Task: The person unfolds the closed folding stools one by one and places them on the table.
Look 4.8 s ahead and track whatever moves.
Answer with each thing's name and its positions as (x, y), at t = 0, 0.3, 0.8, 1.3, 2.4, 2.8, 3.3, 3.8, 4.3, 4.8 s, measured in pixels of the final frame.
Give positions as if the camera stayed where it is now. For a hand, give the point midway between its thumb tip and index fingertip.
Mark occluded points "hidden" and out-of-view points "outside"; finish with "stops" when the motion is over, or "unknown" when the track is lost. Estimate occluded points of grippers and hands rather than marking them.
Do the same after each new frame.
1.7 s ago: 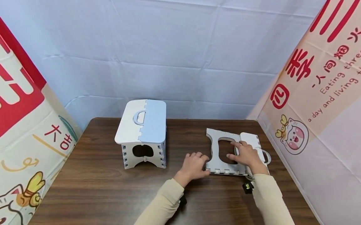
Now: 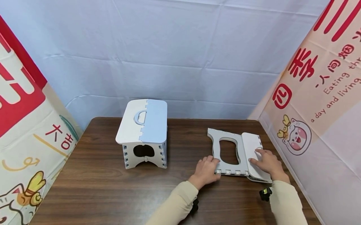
grey and white folding stool: (239, 154) (239, 154) (239, 154) (239, 154) (239, 153) (239, 153) (239, 153) (239, 150) (238, 147) (237, 144)
left hand: (223, 167) (223, 166) (221, 168) (220, 169) (217, 168) (217, 167) (216, 167) (215, 166) (215, 164) (214, 162)
right hand: (257, 155) (261, 156) (265, 156) (272, 157) (275, 160) (274, 159) (275, 157) (276, 153) (276, 147) (273, 140)

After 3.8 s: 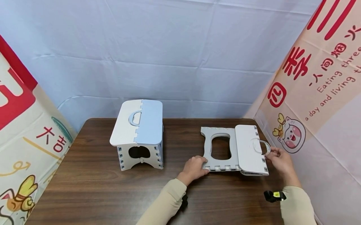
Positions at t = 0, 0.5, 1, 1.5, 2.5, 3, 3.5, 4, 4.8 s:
grey and white folding stool: (235, 149) (234, 147) (233, 144) (232, 141) (229, 137) (227, 134) (225, 133) (223, 132) (218, 131)
left hand: (212, 165) (211, 164) (210, 162) (211, 161) (210, 159) (209, 159) (208, 159) stops
right hand: (272, 151) (271, 146) (269, 138) (266, 134) (262, 125) (257, 120) (252, 117) (249, 116) (241, 113)

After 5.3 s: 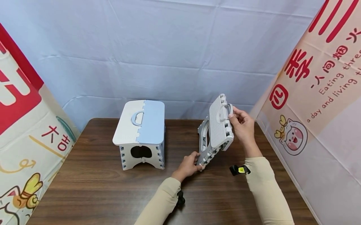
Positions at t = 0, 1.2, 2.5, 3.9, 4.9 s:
grey and white folding stool: (216, 131) (209, 130) stops
left hand: (206, 160) (205, 159) (206, 161) (208, 150) (207, 150)
right hand: (235, 111) (221, 108) (220, 108) (218, 108) (222, 120)

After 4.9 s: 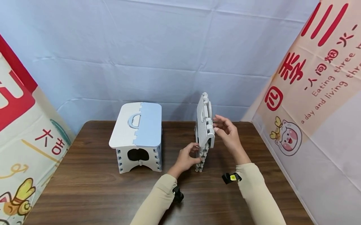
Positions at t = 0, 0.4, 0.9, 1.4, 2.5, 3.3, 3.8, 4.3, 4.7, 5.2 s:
right hand: (219, 122) (220, 131) (219, 141) (213, 148) (208, 152) (212, 152) (213, 152) (214, 152) stops

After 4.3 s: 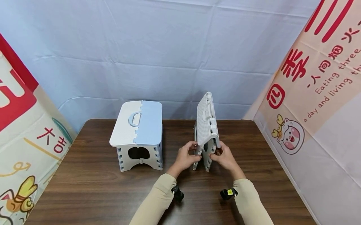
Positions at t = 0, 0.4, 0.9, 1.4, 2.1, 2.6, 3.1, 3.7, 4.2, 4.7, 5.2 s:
left hand: (203, 151) (203, 151) (203, 151) (201, 151) (200, 151) (199, 151) (197, 150) stops
right hand: (214, 150) (215, 150) (217, 150) (219, 151) (221, 151) (222, 151) (222, 151) (224, 152) stops

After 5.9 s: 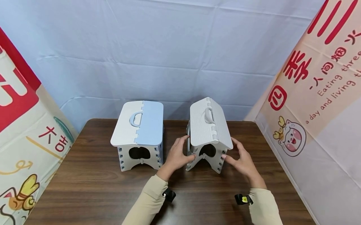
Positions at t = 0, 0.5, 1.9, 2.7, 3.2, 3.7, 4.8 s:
left hand: (196, 145) (199, 142) (212, 141) stops
right hand: (231, 146) (232, 141) (221, 138) (221, 138) (222, 136) (221, 138) (220, 142)

